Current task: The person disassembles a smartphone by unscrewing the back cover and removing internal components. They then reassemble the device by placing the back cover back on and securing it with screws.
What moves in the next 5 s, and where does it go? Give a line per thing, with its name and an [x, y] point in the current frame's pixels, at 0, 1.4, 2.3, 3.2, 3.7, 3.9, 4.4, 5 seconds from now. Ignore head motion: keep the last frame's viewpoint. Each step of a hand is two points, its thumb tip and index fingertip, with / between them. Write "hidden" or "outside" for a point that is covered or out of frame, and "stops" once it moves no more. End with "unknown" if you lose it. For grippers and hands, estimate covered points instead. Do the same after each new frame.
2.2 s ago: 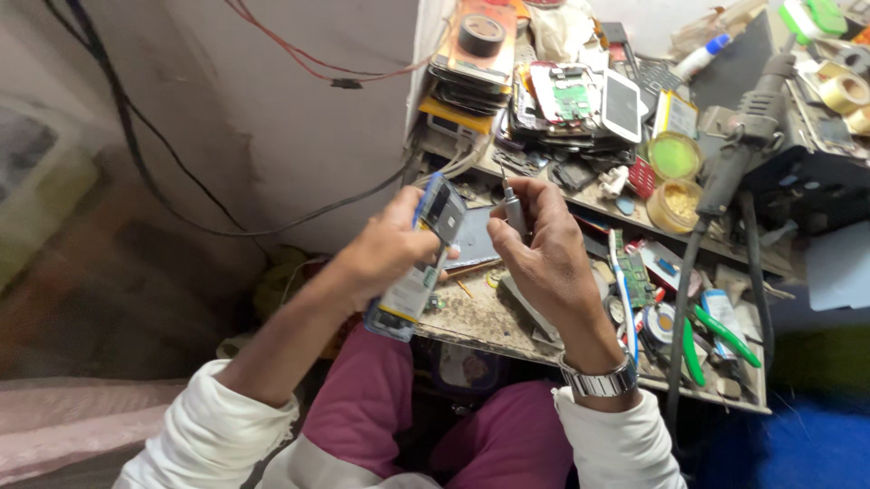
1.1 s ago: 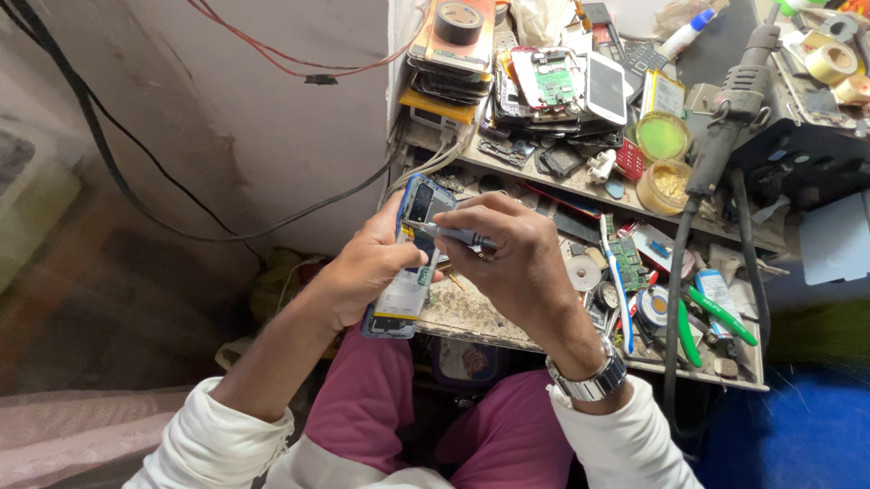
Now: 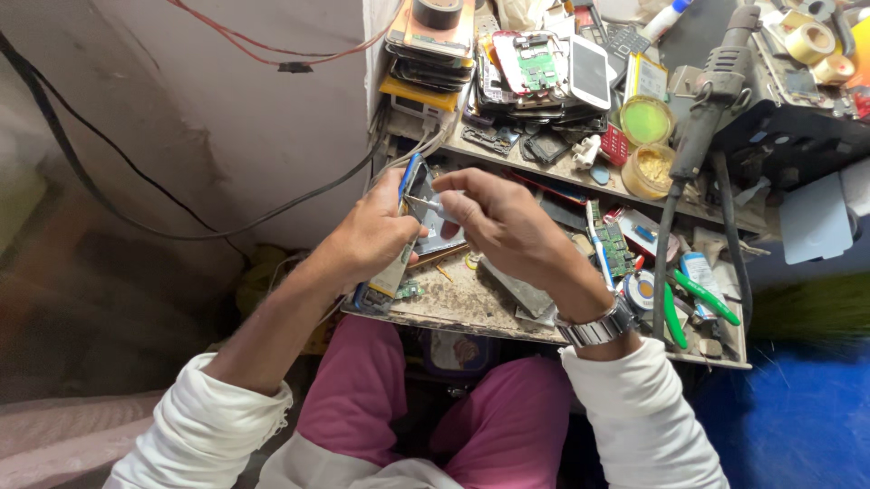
blue smartphone with exposed battery: [398, 236] [395, 240] [393, 241] [396, 239] [398, 239] [389, 233] [377, 234] [380, 232]
small gray precision screwdriver: [442, 209] [462, 215] [452, 219] [450, 215] [463, 216] [483, 218] [473, 220] [460, 222]
left hand: [417, 226]/[418, 174] [400, 236]/[423, 198] [409, 228]/[418, 190] [411, 227]/[424, 187] [413, 228]/[427, 183] [402, 228]/[415, 187] [387, 230]/[404, 183] [389, 230]/[408, 183]
right hand: [447, 204]/[435, 192] [448, 219]/[450, 200] [430, 225]/[425, 201] [438, 214]/[444, 194] [449, 227]/[451, 207] [468, 223]/[470, 209] [450, 224]/[454, 217] [452, 233]/[456, 212]

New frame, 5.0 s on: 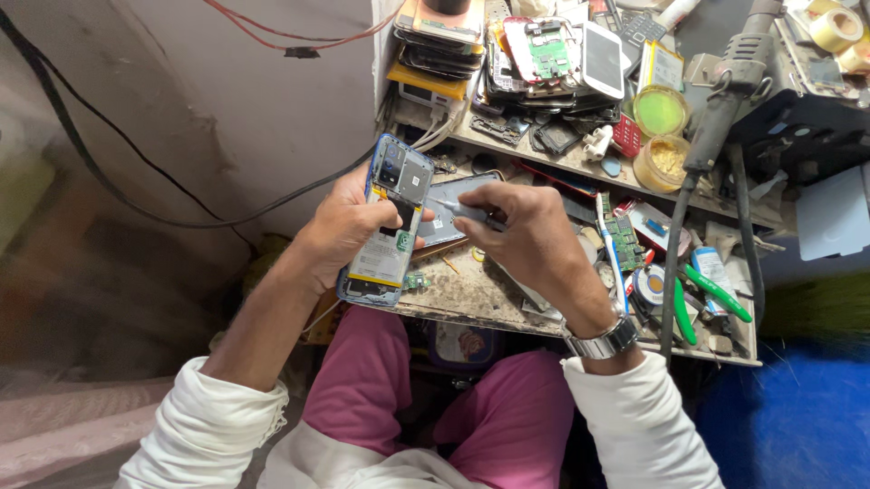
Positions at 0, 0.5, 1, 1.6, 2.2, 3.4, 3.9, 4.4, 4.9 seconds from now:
blue smartphone with exposed battery: [387, 221] [395, 225] [398, 225] [404, 225] [401, 220] [403, 192] [400, 183] [408, 181] [413, 180]
small gray precision screwdriver: [469, 212] [472, 216] [471, 215] [478, 218] [485, 212] [474, 264] [482, 256] [427, 280] [408, 273]
left hand: [397, 219]/[417, 171] [408, 219]/[424, 180] [419, 217]/[428, 184] [419, 219]/[437, 180] [413, 209]/[426, 176] [398, 176]/[424, 156] [369, 150]/[425, 150] [364, 144]/[429, 150] [383, 153]/[427, 165]
right hand: [461, 224]/[466, 201] [454, 216]/[464, 210] [456, 229]/[456, 187] [464, 225]/[467, 183] [473, 221]/[474, 201] [436, 264]/[429, 258] [473, 275]/[468, 222] [410, 287]/[414, 264] [404, 279]/[420, 277]

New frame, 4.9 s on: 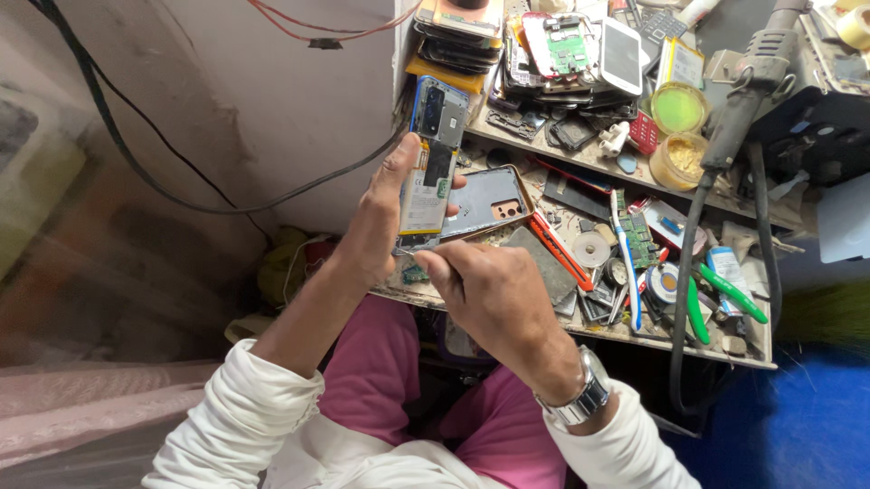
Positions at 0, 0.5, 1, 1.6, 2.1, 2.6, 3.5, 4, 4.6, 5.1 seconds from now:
blue smartphone with exposed battery: [431, 167] [442, 152] [446, 149] [454, 149] [443, 148] [404, 163] [406, 162] [407, 164] [408, 162] [417, 159]
small gray precision screwdriver: [424, 257] [450, 242] [462, 238] [472, 235] [484, 227] [487, 219] [491, 206] [489, 206] [504, 194] [465, 254]
left hand: [404, 139]/[445, 153] [415, 119]/[452, 134] [406, 110]/[463, 121] [419, 110]/[468, 125] [410, 108]/[458, 123] [367, 125]/[420, 141] [373, 129]/[422, 137] [378, 134]/[424, 143] [377, 130]/[427, 138] [378, 126]/[435, 125]
right hand: [421, 263]/[436, 261] [439, 252]/[446, 214] [441, 245]/[442, 211] [448, 235]/[450, 211] [469, 236]/[471, 219] [471, 215]/[472, 208] [487, 190]/[466, 178] [477, 186]/[480, 191] [491, 203]/[482, 170] [440, 263]/[442, 242]

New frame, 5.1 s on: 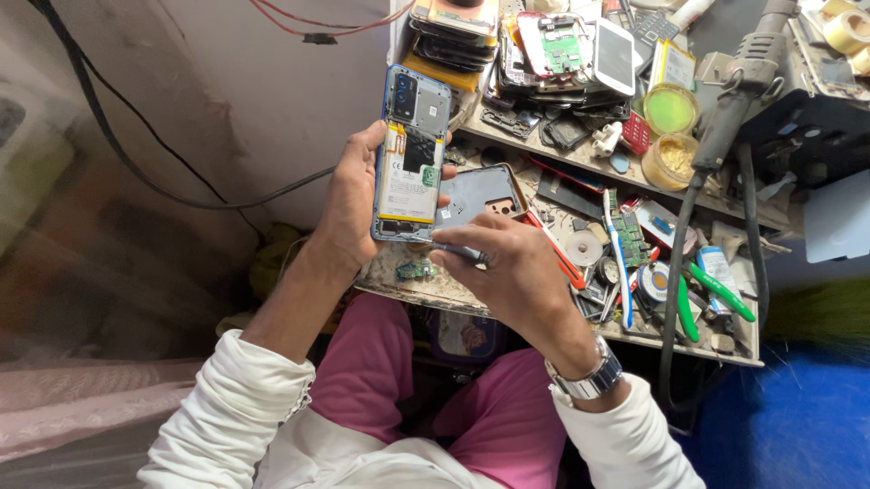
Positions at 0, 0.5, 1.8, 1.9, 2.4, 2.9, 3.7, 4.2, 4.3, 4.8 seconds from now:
blue smartphone with exposed battery: [412, 155] [413, 154] [432, 148] [432, 148] [420, 148] [411, 148] [417, 149] [436, 152] [433, 150] [442, 149]
small gray precision screwdriver: [459, 250] [439, 252] [453, 232] [455, 236] [484, 218] [478, 229] [467, 247] [445, 244] [463, 247] [480, 239]
left hand: [373, 121]/[431, 121] [379, 119]/[432, 126] [412, 120]/[443, 129] [411, 122]/[442, 130] [392, 116]/[440, 128] [377, 112]/[434, 118] [382, 113]/[440, 112] [420, 127]/[454, 124] [417, 127]/[449, 121] [430, 123]/[459, 132]
right hand: [435, 260]/[437, 238] [418, 261]/[423, 242] [441, 233]/[441, 215] [437, 249]/[446, 212] [475, 222]/[476, 211] [462, 208]/[467, 205] [449, 254]/[451, 231] [451, 245]/[469, 259] [454, 257]/[455, 234] [461, 249]/[468, 196]

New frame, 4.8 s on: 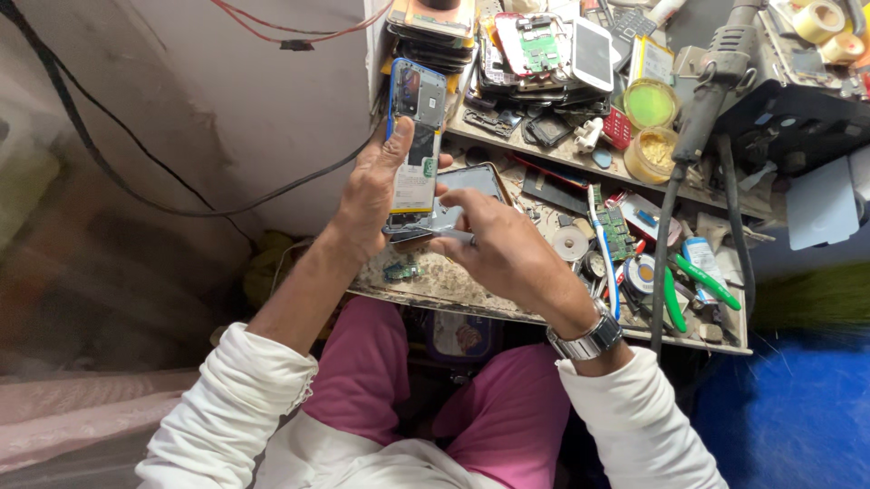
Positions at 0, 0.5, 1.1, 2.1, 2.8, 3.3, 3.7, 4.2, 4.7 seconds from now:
blue smartphone with exposed battery: [415, 148] [415, 149] [398, 149] [383, 159] [384, 159] [389, 161] [394, 160] [393, 151] [395, 148]
small gray precision screwdriver: [454, 235] [455, 232] [472, 223] [471, 213] [461, 246] [454, 247] [433, 239] [448, 229] [452, 230]
left hand: [399, 123]/[432, 132] [402, 124]/[430, 133] [370, 120]/[421, 123] [326, 124]/[403, 116] [322, 123]/[405, 118] [337, 127]/[410, 123] [347, 128]/[418, 132] [345, 119]/[416, 122] [353, 116]/[419, 118]
right hand: [435, 246]/[441, 194] [439, 230]/[442, 209] [461, 229]/[463, 213] [461, 218]/[457, 183] [442, 249]/[445, 234] [436, 250]/[440, 237] [432, 238]/[442, 245] [440, 234]/[442, 222] [435, 240]/[442, 209]

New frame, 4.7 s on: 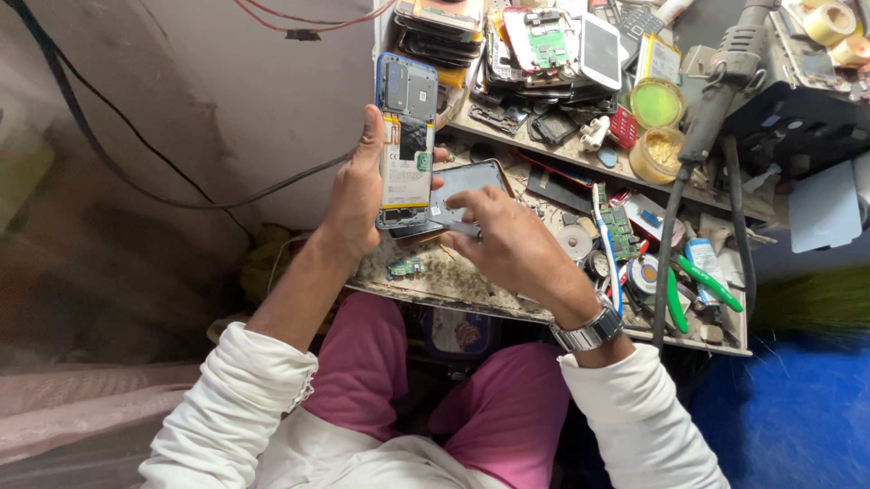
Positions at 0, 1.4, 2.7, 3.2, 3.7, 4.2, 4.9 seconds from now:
blue smartphone with exposed battery: [406, 143] [407, 137] [389, 153] [409, 170] [405, 188] [408, 200] [408, 198]
small gray precision screwdriver: [462, 228] [458, 216] [481, 180] [422, 148] [412, 165] [422, 179] [440, 186]
left hand: [364, 109]/[430, 112] [363, 106]/[427, 114] [332, 117]/[408, 118] [355, 137]/[423, 146] [362, 147]/[425, 171] [380, 164]/[432, 187] [362, 153]/[425, 175]
right hand: [444, 237]/[452, 207] [434, 218]/[441, 213] [454, 189]/[467, 188] [399, 151]/[395, 124] [406, 166]/[400, 142] [409, 185]/[415, 159] [424, 192]/[420, 165]

